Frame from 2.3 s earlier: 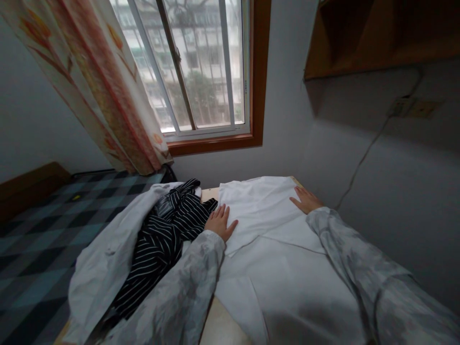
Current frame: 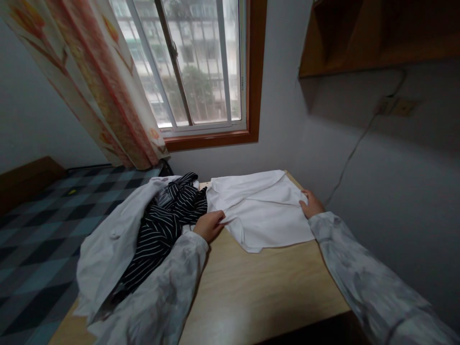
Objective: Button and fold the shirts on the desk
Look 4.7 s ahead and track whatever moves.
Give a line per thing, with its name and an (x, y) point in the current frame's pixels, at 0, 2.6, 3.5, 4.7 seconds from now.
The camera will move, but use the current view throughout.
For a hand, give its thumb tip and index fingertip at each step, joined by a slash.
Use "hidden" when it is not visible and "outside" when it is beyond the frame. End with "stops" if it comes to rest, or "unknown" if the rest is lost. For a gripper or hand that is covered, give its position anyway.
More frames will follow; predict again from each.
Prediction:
white shirt: (259, 207) (258, 226) (268, 233) (284, 232)
left hand: (222, 226)/(223, 223) (221, 197)/(215, 197) (223, 212)/(217, 215) (225, 196)/(216, 190)
right hand: (301, 201)/(302, 191) (264, 205)/(267, 193) (281, 221)/(278, 206) unknown

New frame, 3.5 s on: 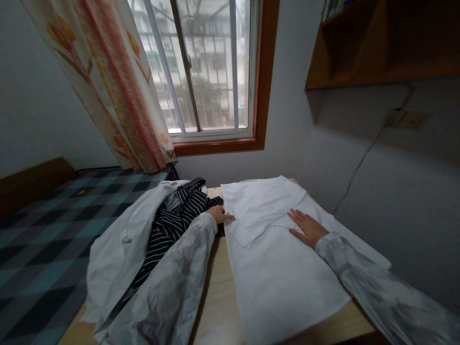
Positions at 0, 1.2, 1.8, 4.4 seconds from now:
white shirt: (277, 241) (293, 242) (289, 237) (255, 220)
left hand: (231, 219)/(225, 221) (233, 201)/(224, 196) (224, 195)/(223, 191) (193, 203)/(189, 207)

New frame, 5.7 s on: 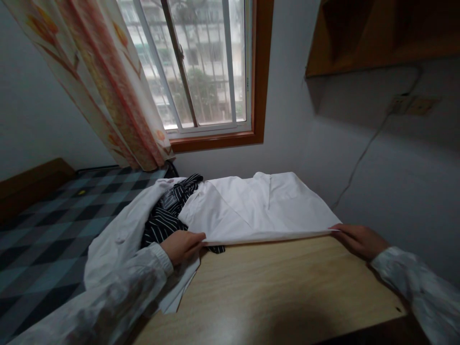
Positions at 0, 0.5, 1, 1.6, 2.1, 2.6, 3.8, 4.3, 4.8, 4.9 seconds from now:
left hand: (204, 244)/(201, 250) (209, 199)/(203, 205) (208, 207)/(202, 210) (235, 218)/(236, 207) (245, 228)/(240, 212) (227, 222)/(216, 207) (222, 187)/(215, 185) (219, 185)/(212, 183) stops
right hand: (335, 234)/(328, 234) (315, 197)/(314, 198) (314, 197)/(315, 198) (293, 201)/(293, 188) (254, 226)/(251, 209) (294, 213)/(294, 199) (304, 188)/(305, 189) (294, 173)/(294, 178) (287, 174)/(290, 173) (286, 174)/(290, 173)

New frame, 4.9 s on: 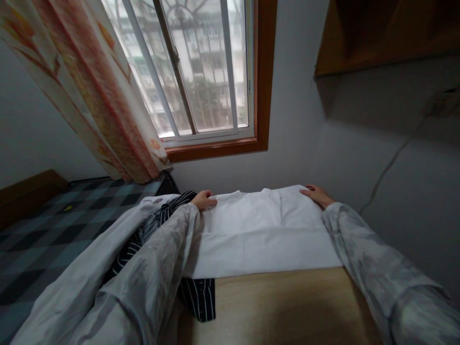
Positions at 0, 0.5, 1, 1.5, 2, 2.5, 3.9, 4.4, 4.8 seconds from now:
white shirt: (260, 231) (258, 230) (266, 232) (269, 235) (267, 236) (265, 241) stops
left hand: (217, 204)/(212, 200) (220, 199)/(216, 199) (216, 208)/(213, 209) (214, 219)/(215, 217) (216, 229)/(216, 228) (231, 258)/(231, 239) (230, 249)/(220, 248) (215, 256)/(201, 252) (204, 246)/(199, 244)
right hand: (298, 190)/(302, 187) (294, 184)/(295, 181) (318, 192)/(319, 191) (323, 205)/(324, 209) (329, 212)/(330, 210) (334, 227)/(332, 220) (325, 244)/(333, 244) (341, 253)/(354, 253) (349, 245)/(357, 245)

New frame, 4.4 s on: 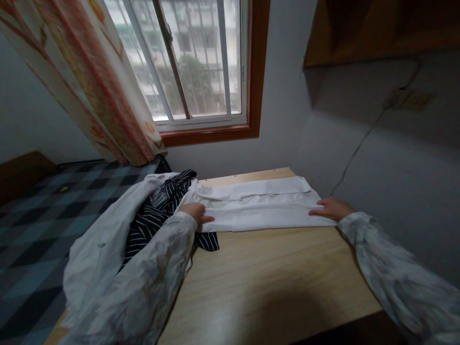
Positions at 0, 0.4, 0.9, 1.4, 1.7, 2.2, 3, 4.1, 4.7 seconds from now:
left hand: (213, 218)/(201, 216) (204, 211)/(199, 210) (217, 200)/(219, 196) (216, 201)/(217, 202) (221, 207)/(222, 205) (238, 207)/(237, 207) (243, 212)/(239, 207) stops
right hand: (308, 212)/(318, 213) (315, 206)/(321, 207) (293, 194)/(289, 186) (304, 189)/(298, 187) (303, 201)/(299, 199) (305, 194)/(299, 191) (307, 203)/(309, 202) (313, 189)/(308, 185) (309, 187)/(309, 187)

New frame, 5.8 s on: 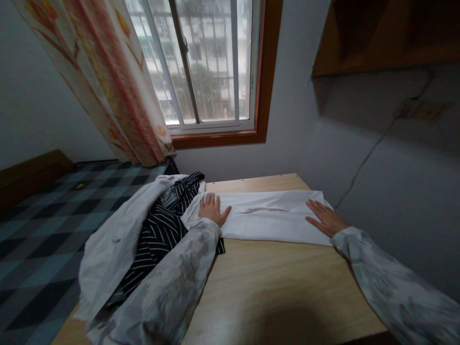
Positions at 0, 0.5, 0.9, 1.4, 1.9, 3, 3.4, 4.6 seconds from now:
left hand: (231, 207)/(222, 196) (252, 210)/(250, 207) (249, 202)/(247, 207) (248, 201)/(247, 206) (248, 201)/(249, 202) (250, 213)/(257, 205) (250, 214)/(256, 211) (261, 215)/(258, 202)
right hand: (307, 218)/(304, 205) (288, 209)/(283, 196) (285, 191)/(279, 189) (284, 209)/(282, 206) (284, 200)/(283, 197) (313, 214)/(309, 213) (321, 216)/(319, 217) (309, 209)/(315, 198)

